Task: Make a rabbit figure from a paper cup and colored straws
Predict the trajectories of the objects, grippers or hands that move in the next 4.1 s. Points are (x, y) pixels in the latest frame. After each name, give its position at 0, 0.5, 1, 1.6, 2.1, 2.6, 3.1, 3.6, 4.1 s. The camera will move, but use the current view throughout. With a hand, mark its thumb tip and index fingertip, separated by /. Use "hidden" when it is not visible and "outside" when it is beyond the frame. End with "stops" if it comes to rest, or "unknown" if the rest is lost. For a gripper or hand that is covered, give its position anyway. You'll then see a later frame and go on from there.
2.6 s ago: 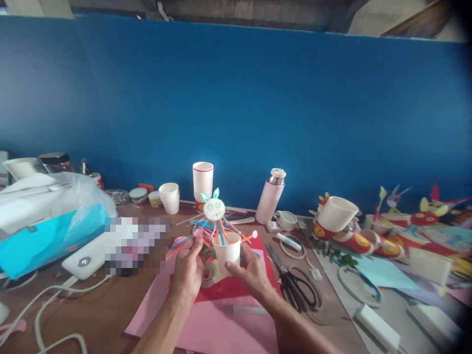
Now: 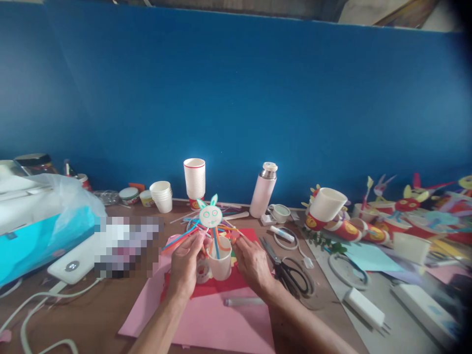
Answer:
paper cup rabbit figure with straws: (218, 257) (219, 256) (219, 257) (219, 267) (219, 271) (222, 266) (226, 255) stops
left hand: (204, 236)/(208, 238) (203, 235)/(205, 235) (204, 234)/(205, 230) (208, 238)/(210, 235) (210, 239)/(212, 238) (214, 234)/(215, 234) (225, 221)/(226, 221) stops
right hand: (236, 244)/(235, 255) (234, 245)/(233, 255) (235, 245)/(229, 245) (234, 250)/(231, 255) (235, 252)/(233, 259) (238, 249)/(234, 253) (244, 241)/(241, 242) stops

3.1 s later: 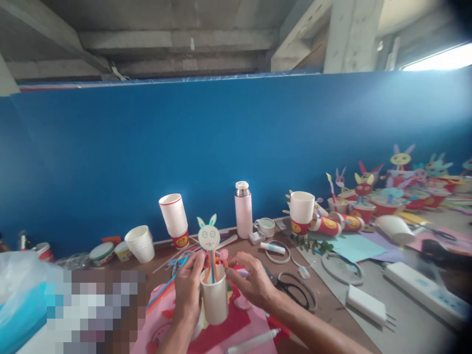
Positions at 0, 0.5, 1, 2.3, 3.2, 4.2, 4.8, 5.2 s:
right hand: (230, 269)/(227, 271) (230, 269)/(227, 271) (232, 267)/(230, 272) (231, 270)/(228, 273) (230, 267)/(225, 268) (230, 276)/(223, 255) (215, 296)/(221, 259) (219, 294)/(223, 255)

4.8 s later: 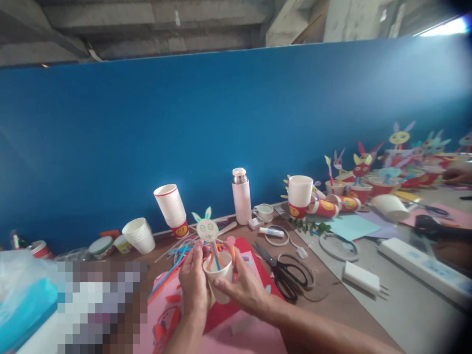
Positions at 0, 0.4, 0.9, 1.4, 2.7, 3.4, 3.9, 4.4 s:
paper cup rabbit figure with straws: (219, 276) (220, 273) (221, 273) (221, 272) (223, 271) (229, 259) (233, 249) (232, 248)
left hand: (201, 245)/(203, 244) (202, 246)/(203, 241) (204, 246)/(202, 239) (203, 247)/(204, 239) (202, 245)/(198, 233) (217, 262)/(215, 252) (231, 252)/(228, 237) (236, 252)/(231, 237)
right hand: (216, 282)/(220, 246) (220, 279)/(222, 243) (220, 278)/(222, 243) (220, 277)/(224, 242) (221, 274)/(225, 242) (229, 261)/(234, 233) (235, 251)/(238, 223) (236, 252)/(238, 225)

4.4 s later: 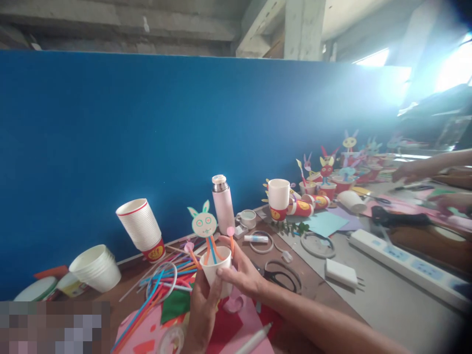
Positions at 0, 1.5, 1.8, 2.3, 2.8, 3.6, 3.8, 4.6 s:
left hand: (221, 272)/(215, 254) (227, 278)/(216, 258) (228, 279)/(216, 262) (229, 280)/(216, 263) (228, 280)/(216, 264) (227, 281)/(217, 269) (228, 280)/(218, 270) (227, 279)/(215, 265)
right hand: (221, 273)/(221, 239) (221, 275)/(219, 246) (220, 277)/(219, 248) (221, 277)/(218, 252) stops

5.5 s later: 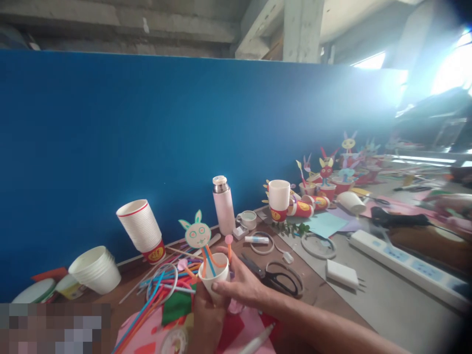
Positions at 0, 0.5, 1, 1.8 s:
paper cup rabbit figure with straws: (215, 273) (204, 270) (197, 266) (200, 267)
left hand: (230, 286)/(216, 268) (218, 277)/(206, 264) (210, 268)/(199, 255) (199, 264)/(198, 253)
right hand: (214, 290)/(216, 252) (214, 287)/(210, 250) (212, 285)/(208, 261) (214, 289)/(207, 262)

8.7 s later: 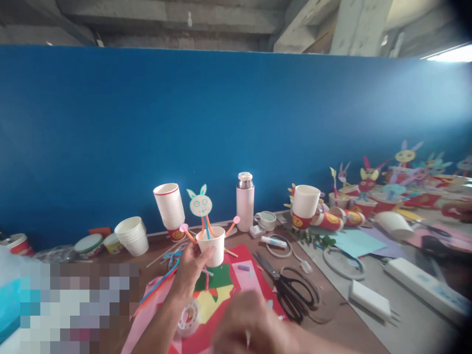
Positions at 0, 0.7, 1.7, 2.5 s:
paper cup rabbit figure with straws: (212, 245) (226, 250) (226, 252) (193, 232)
left hand: (216, 247)/(211, 235) (229, 256)/(226, 242) (234, 259)/(227, 245) (200, 238)/(192, 222)
right hand: (219, 339)/(210, 328) (230, 273)/(232, 248) (230, 267)/(231, 251) (240, 258)/(235, 247)

